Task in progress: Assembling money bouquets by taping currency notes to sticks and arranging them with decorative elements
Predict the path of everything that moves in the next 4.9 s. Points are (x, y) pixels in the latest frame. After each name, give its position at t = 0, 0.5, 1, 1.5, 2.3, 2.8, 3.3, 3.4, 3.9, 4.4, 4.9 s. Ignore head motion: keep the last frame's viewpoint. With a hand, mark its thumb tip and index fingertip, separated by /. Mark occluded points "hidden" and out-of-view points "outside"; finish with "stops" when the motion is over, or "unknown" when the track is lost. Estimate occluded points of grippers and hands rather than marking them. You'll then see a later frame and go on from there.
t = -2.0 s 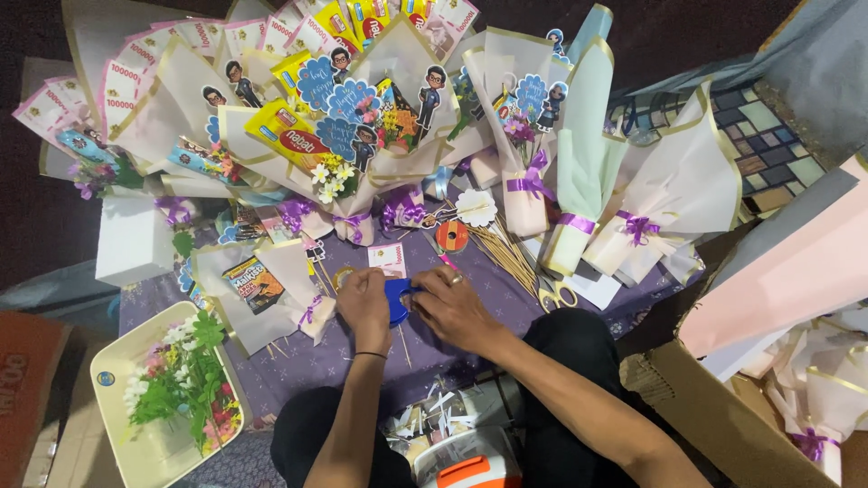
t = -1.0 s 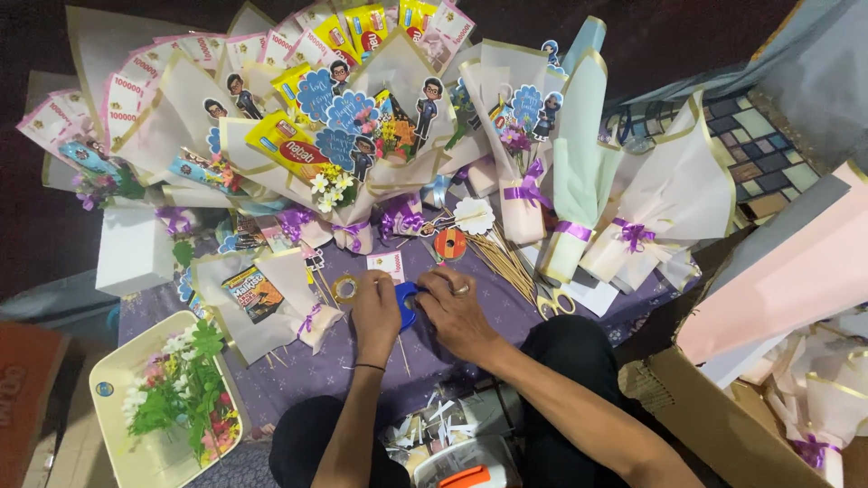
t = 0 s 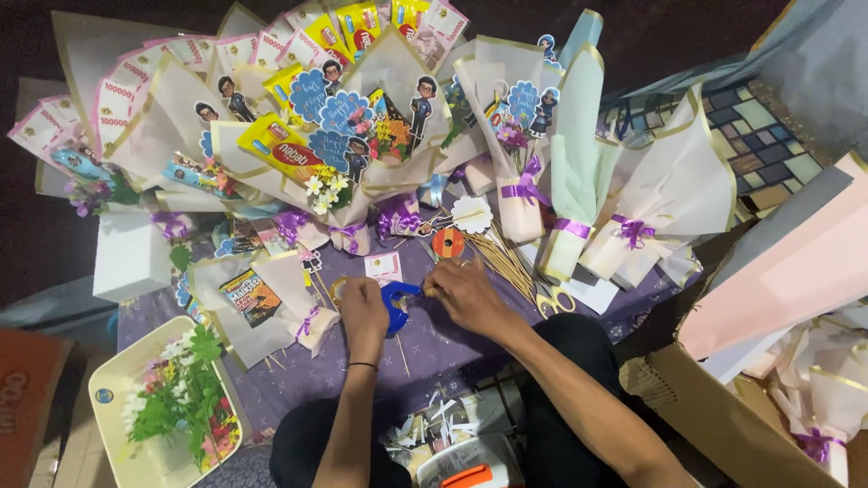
blue tape dispenser: (397, 304) (398, 305) (401, 314) (455, 320) stops
pink banknote on a wooden stick: (384, 271) (384, 271) (384, 271) (384, 271) (384, 271) (384, 271) (384, 271) (384, 271) (384, 271) (390, 288) (395, 280)
left hand: (373, 285)/(377, 288) (374, 286)/(379, 287) (386, 289)/(394, 289) (442, 291)/(443, 292) (435, 287)/(436, 282) (436, 287)/(439, 283) (430, 286)/(434, 287) (427, 291)/(431, 292) (428, 290)/(430, 293) (398, 282)/(380, 273) (407, 298)/(370, 271)
right hand: (429, 290)/(430, 291) (430, 294)/(435, 294) (450, 268)/(450, 265) (451, 268)/(445, 242) (443, 278)/(434, 244) (447, 277)/(431, 247) (443, 280)/(431, 246) (441, 279)/(429, 244) (441, 286)/(427, 248) (429, 319)/(421, 273) (431, 318)/(422, 273)

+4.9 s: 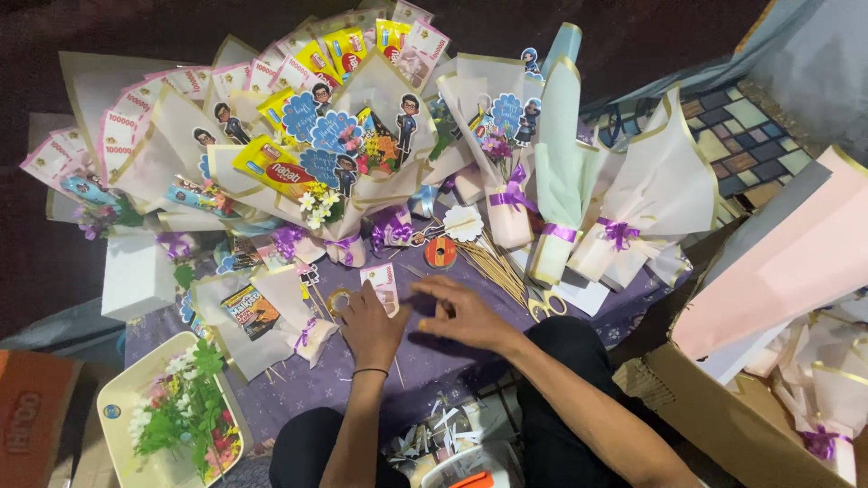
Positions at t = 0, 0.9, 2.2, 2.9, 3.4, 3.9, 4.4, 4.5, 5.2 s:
pink banknote on a wooden stick: (382, 293) (410, 314) (440, 281) (443, 280) (445, 278) (445, 279) (448, 283) (447, 284) (425, 311)
left hand: (403, 311)/(366, 285) (405, 319)/(402, 290) (424, 312)/(420, 297) (427, 309)/(427, 311) (427, 316)/(428, 311) (430, 316)/(428, 315) (436, 321)/(432, 321) (434, 318)/(430, 309) (425, 310)/(425, 301)
right hand: (423, 329)/(413, 285) (424, 293)/(436, 251) (449, 260)/(459, 224) (445, 256)/(464, 219) (447, 253)/(469, 216) (448, 253)/(470, 216) (449, 254)/(470, 216) (447, 255)/(467, 219) (422, 286)/(436, 245)

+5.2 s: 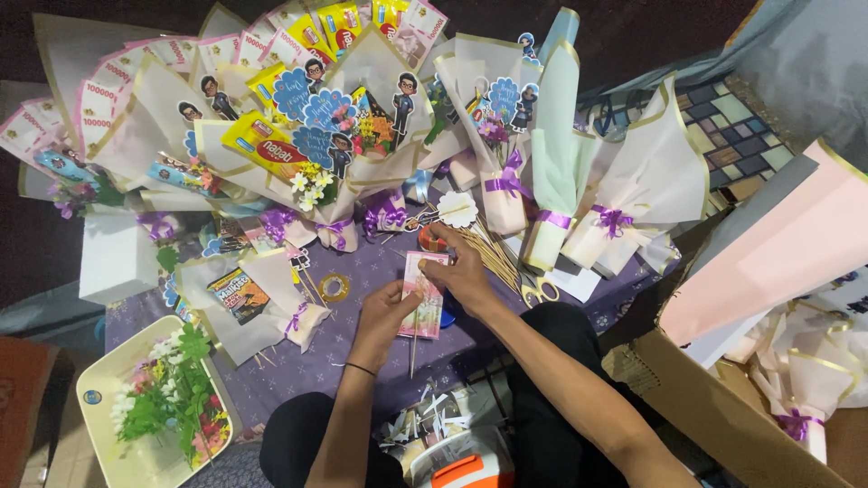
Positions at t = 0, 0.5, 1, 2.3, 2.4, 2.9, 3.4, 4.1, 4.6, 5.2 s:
pink banknote on a wooden stick: (423, 294) (428, 299) (434, 300) (419, 309) (415, 309) (415, 307) (417, 308) (418, 309) (417, 310) (410, 314)
right hand: (416, 271)/(430, 230) (413, 272)/(430, 232) (410, 276)/(429, 230) (417, 263)/(421, 237) (422, 259)/(420, 246) (414, 276)/(416, 270) (411, 273)/(413, 268) (412, 274)/(415, 270) (412, 276)/(421, 255) (413, 275)/(414, 260)

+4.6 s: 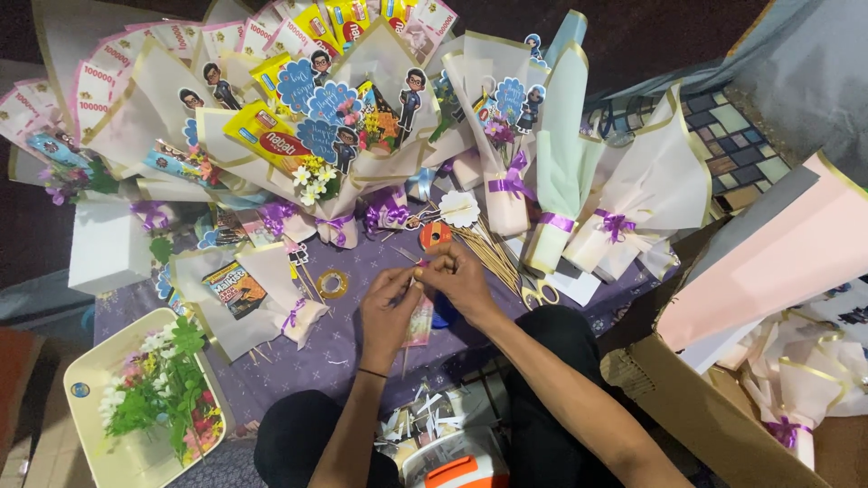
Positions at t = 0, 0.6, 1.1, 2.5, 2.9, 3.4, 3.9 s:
pink banknote on a wooden stick: (419, 308) (411, 312) (408, 313) (406, 304) (365, 276) (373, 244) (367, 246)
left hand: (419, 289)/(418, 271) (415, 286)/(415, 273) (411, 281)/(413, 277) (393, 273)/(392, 270) (326, 258)/(324, 257) (375, 268)/(372, 264) (366, 273)/(368, 274)
right hand: (414, 274)/(424, 252) (416, 273)/(417, 258) (419, 285)/(413, 261) (404, 291)/(404, 276) (404, 320)/(407, 322) (410, 298)/(407, 298) (409, 297)/(407, 298)

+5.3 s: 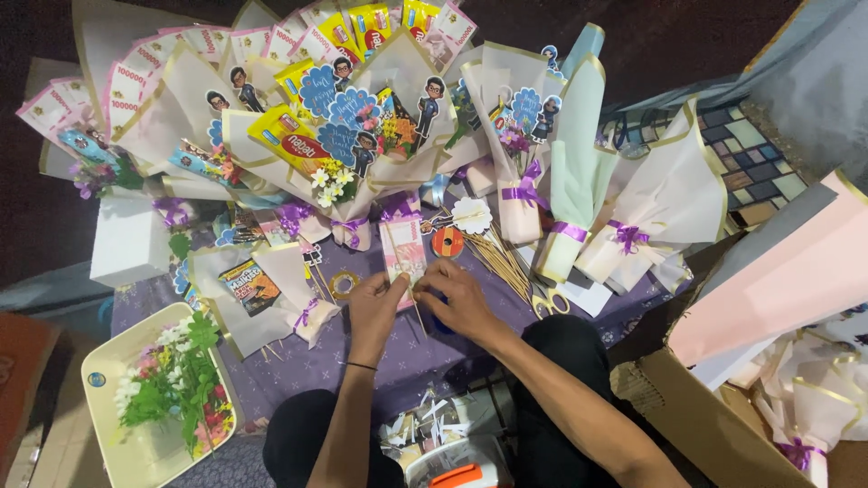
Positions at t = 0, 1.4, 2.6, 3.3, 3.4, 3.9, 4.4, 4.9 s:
left hand: (407, 278)/(407, 281) (401, 282)/(404, 286) (412, 281)/(413, 292) (404, 283)/(407, 282) (401, 280)/(406, 278) (411, 286)/(402, 264) (415, 284)/(402, 262) (415, 285)/(406, 270)
right hand: (416, 296)/(417, 289) (415, 295)/(416, 291) (417, 301)/(427, 300) (420, 294)/(419, 291) (420, 293)/(422, 290) (418, 294)/(432, 294) stops

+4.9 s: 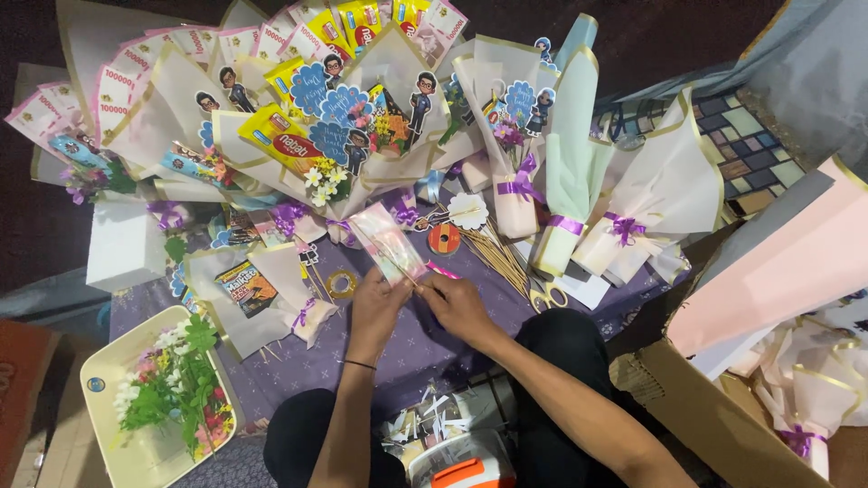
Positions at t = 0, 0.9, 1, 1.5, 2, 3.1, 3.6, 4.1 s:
pink banknote on a wooden stick: (388, 245) (389, 247) (386, 244) (383, 242) (379, 245) (418, 247) (436, 249) (447, 245)
left hand: (411, 283)/(401, 268) (412, 286)/(405, 268) (416, 274)/(407, 265) (406, 273)/(406, 272) (405, 274)/(403, 273) (426, 288)/(423, 284) (431, 294)/(428, 287) (430, 291)/(431, 288)
right hand: (421, 290)/(425, 298) (418, 294)/(421, 293) (416, 295)/(422, 293) (420, 293)/(421, 294) (420, 294)/(416, 295) (421, 276)/(424, 279) (425, 276)/(432, 277) (430, 270)/(437, 269)

